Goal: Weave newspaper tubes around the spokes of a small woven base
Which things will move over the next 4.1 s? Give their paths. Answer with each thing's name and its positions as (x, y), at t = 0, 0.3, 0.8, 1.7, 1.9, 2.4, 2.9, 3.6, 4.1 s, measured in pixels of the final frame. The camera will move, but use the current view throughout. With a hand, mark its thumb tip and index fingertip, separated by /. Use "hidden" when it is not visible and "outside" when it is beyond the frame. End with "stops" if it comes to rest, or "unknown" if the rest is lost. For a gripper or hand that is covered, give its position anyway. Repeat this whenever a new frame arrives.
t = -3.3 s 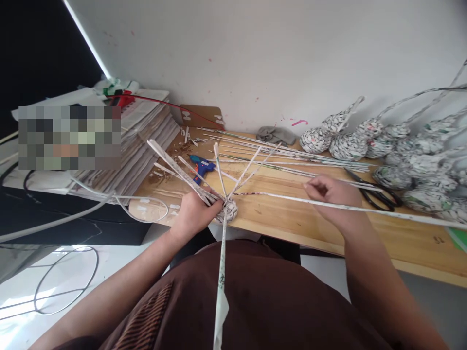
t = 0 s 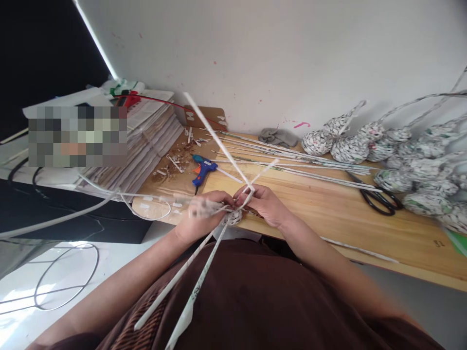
right hand: (236, 197)/(238, 199) (234, 203)/(236, 207) (330, 153)/(287, 153) (235, 203)/(235, 203) (235, 202)/(236, 204) (234, 202)/(235, 205) (232, 203)/(233, 206) (230, 204)/(232, 207) (234, 210)/(234, 210)

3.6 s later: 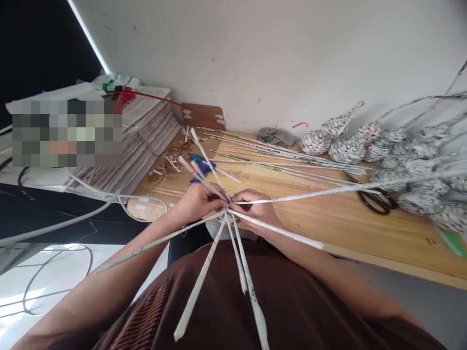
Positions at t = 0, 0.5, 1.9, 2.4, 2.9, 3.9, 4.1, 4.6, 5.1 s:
small woven newspaper base with tube spokes: (226, 213) (229, 214) (233, 212) (236, 215) stops
right hand: (229, 204)/(231, 208) (234, 210)/(234, 210) (241, 206)/(245, 207) (248, 199)/(248, 200) (235, 203)/(233, 199) (239, 206)/(237, 207) (239, 210)/(237, 209) (238, 203)/(237, 206) (236, 201)/(239, 211)

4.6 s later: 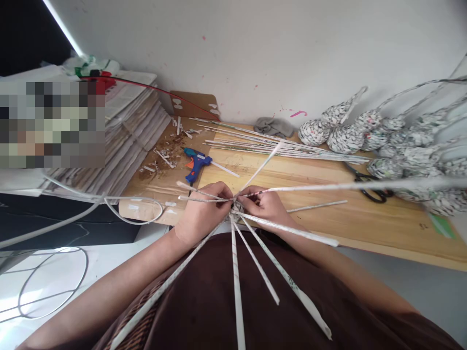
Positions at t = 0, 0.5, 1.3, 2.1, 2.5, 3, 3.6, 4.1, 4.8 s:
left hand: (227, 200)/(231, 200) (228, 200)/(230, 204) (229, 198)/(232, 199) (240, 203)/(245, 208) (240, 203)/(248, 209) (240, 201)/(242, 198) (237, 199)/(239, 199) (232, 194)/(233, 195) (233, 196)/(236, 198)
right hand: (237, 198)/(236, 201) (235, 196)/(239, 206) (237, 198)/(237, 197) (242, 191)/(250, 194) (241, 189)/(251, 194) (241, 193)/(246, 196) (251, 208)/(245, 203) (253, 201)/(247, 200) (251, 200)/(252, 200)

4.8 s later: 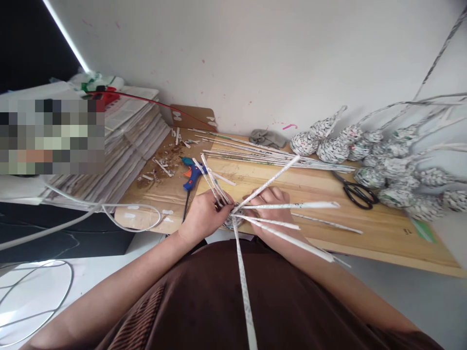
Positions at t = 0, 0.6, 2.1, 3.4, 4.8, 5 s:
right hand: (246, 207)/(247, 208) (246, 217)/(241, 221) (241, 206)/(239, 208) (238, 196)/(243, 199) (248, 220)/(237, 219) (253, 230)/(238, 225)

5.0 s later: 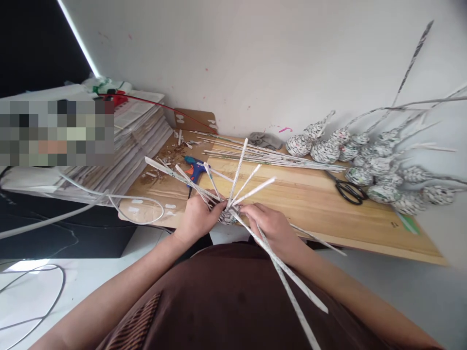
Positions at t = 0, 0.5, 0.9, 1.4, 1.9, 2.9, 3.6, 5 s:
small woven newspaper base with tube spokes: (228, 214) (232, 201) (238, 201) (238, 205) (236, 205) (236, 206) stops
left hand: (224, 201)/(225, 202) (224, 190)/(225, 190) (231, 190)/(230, 191) (234, 192)/(233, 193) (236, 188)/(235, 192) (238, 195)/(235, 192) (236, 197)/(232, 197) (234, 201)/(232, 198)
right hand: (252, 221)/(238, 217) (261, 191)/(250, 198) (259, 198)/(251, 203) (241, 198)/(240, 195) (240, 205)/(238, 200) (240, 203)/(237, 201) (243, 202)/(240, 199) (243, 196)/(242, 199)

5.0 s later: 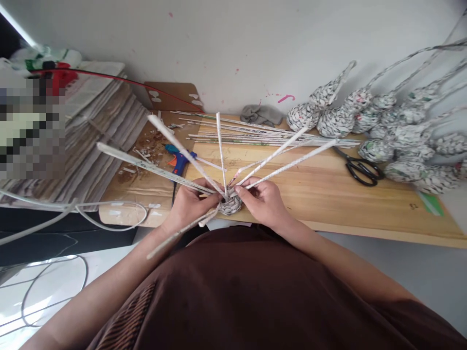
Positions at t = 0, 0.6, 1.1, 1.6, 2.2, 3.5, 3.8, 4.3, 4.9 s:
small woven newspaper base with tube spokes: (230, 203) (229, 206) (229, 207) (227, 207) (224, 207) (223, 206) (223, 209) (225, 211) (227, 214)
left hand: (224, 195)/(223, 192) (224, 197)/(226, 202) (230, 196)/(225, 191) (229, 195)/(229, 192) (225, 194)/(222, 191) (224, 196)/(218, 192) (227, 200)/(222, 194) (226, 200)/(223, 196) (227, 200)/(226, 201)
right hand: (234, 189)/(234, 193) (233, 201)/(230, 195) (231, 201)/(229, 195) unknown

